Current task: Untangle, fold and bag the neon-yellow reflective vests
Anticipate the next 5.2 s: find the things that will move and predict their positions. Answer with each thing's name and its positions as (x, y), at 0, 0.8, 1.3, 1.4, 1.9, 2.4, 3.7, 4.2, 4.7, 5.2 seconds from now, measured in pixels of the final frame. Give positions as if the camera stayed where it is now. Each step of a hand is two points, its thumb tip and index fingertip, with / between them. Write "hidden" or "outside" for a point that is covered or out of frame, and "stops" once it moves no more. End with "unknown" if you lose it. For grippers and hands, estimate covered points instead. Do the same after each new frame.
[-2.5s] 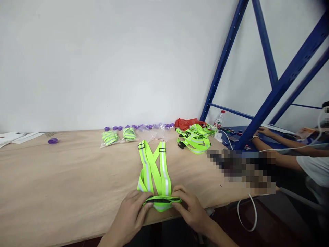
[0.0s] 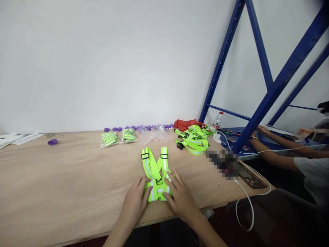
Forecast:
neon-yellow reflective vest: (157, 178) (161, 194) (160, 188) (160, 188) (160, 203) (161, 190) (163, 188) (161, 193) (157, 189) (185, 179)
left hand: (150, 185)/(152, 182) (150, 212)/(156, 201) (151, 186)/(150, 184) (152, 188)/(150, 190) (147, 224)/(151, 208) (151, 186)/(153, 186) (152, 182)/(157, 184) (153, 188)/(158, 188) (148, 177)/(148, 175) (146, 155)/(147, 150)
right hand: (165, 192)/(163, 181) (174, 211)/(167, 203) (170, 186)/(171, 185) (170, 188)/(169, 188) (177, 216)/(167, 205) (170, 186)/(169, 184) (160, 194)/(158, 176) (156, 200)/(151, 178) (154, 198)/(150, 181) (185, 176)/(179, 170)

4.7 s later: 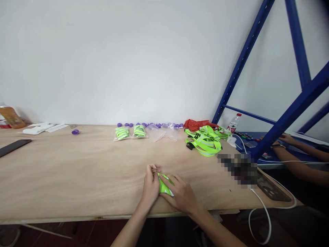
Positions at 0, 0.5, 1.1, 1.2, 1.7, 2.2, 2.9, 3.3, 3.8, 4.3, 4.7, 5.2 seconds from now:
neon-yellow reflective vest: (165, 185) (195, 179) (211, 184) (209, 182) (183, 171) (183, 171) (175, 180) (167, 177) (169, 177) (170, 179) (167, 172) (166, 170)
clear plastic zip bag: hidden (164, 134) (167, 134) (167, 134) (164, 153) (164, 157) (164, 166) (159, 167) (161, 170) (160, 167) (167, 172) (167, 170)
left hand: (157, 172)/(157, 171) (156, 152)/(157, 147) (159, 139)/(161, 138) (160, 141)/(162, 139) (168, 170)/(179, 160) (170, 186)/(175, 181) (175, 177)/(171, 170) (174, 175)/(175, 170) (177, 181)/(173, 174) (172, 175)/(168, 169) (183, 186)/(178, 179) (183, 185)/(178, 178)
right hand: (162, 194)/(159, 177) (195, 176)/(189, 169) (219, 176)/(207, 176) (212, 176)/(204, 173) (182, 173)/(184, 160) (183, 175)/(184, 163) (173, 185)/(183, 177) (173, 182)/(175, 172) (182, 182)/(183, 176) (181, 187)/(185, 182) (181, 187)/(179, 182) (178, 189)/(175, 184)

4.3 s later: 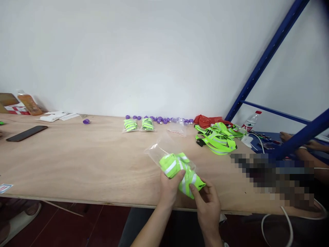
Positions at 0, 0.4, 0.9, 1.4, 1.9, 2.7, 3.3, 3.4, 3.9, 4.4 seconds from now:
neon-yellow reflective vest: (181, 174) (179, 166) (181, 163) (195, 161) (179, 153) (194, 182) (167, 161) (167, 160) (169, 155) (170, 159)
clear plastic zip bag: (172, 161) (179, 167) (180, 164) (193, 165) (181, 158) (191, 179) (167, 160) (167, 158) (169, 155) (170, 158)
left hand: (184, 170)/(179, 163) (197, 183)/(190, 175) (197, 181)/(190, 174) (203, 186)/(196, 177) (184, 170)/(179, 162) (172, 156)/(175, 155) (164, 141)/(165, 146) (162, 140)/(164, 147) (162, 141)/(162, 149) (166, 145)/(165, 150)
right hand: (193, 183)/(197, 178) (192, 183)/(190, 178) (189, 185)/(186, 179) (194, 193)/(195, 175) (202, 189)/(200, 181) (191, 154)/(186, 155) (175, 144)/(173, 146) (175, 144)/(174, 147) (178, 144)/(177, 149) (175, 147)/(176, 152)

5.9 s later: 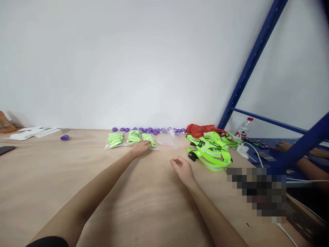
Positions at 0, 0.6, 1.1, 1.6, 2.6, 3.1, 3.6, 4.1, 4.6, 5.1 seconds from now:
neon-yellow reflective vest: (212, 150) (223, 117) (240, 65) (208, 99) (117, 182) (133, 190) (136, 192) (139, 166) (149, 154) (154, 155)
left hand: (151, 150)/(152, 146) (141, 182)/(148, 176) (164, 177)/(159, 148) (209, 190)/(202, 167) (114, 161)/(117, 166) (134, 166)/(140, 174) (136, 170)/(139, 180) (142, 138)/(146, 132) (140, 132)/(143, 128) (144, 140)/(148, 133)

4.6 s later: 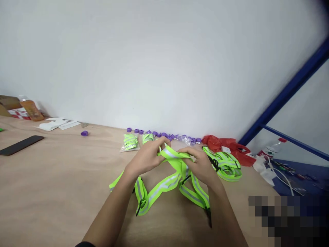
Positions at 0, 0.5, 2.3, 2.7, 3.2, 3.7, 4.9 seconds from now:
neon-yellow reflective vest: (172, 175) (177, 177) (172, 171) (172, 170) (196, 166) (204, 182) (179, 216)
left hand: (167, 154)/(170, 149) (170, 163)/(175, 155) unknown
right hand: (183, 156)/(176, 154) (190, 156)/(184, 155) (183, 155)/(179, 151) (176, 161)/(176, 144) (219, 152)/(222, 141) (244, 157)/(250, 156) (214, 208)/(192, 145)

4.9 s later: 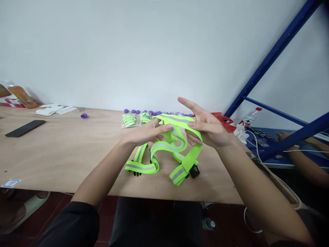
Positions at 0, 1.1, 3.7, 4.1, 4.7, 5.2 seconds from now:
neon-yellow reflective vest: (170, 143) (139, 150) (166, 140) (164, 145) stops
left hand: (173, 125)/(171, 123) (116, 78)/(131, 79) (108, 87)/(109, 77) (138, 113)/(137, 114) (171, 178)/(175, 162) (159, 171)/(162, 161)
right hand: (187, 123)/(177, 98) (191, 147)/(182, 135) (234, 93)/(223, 93) (191, 118)/(190, 117) (211, 171)/(208, 159) (239, 161)/(233, 152)

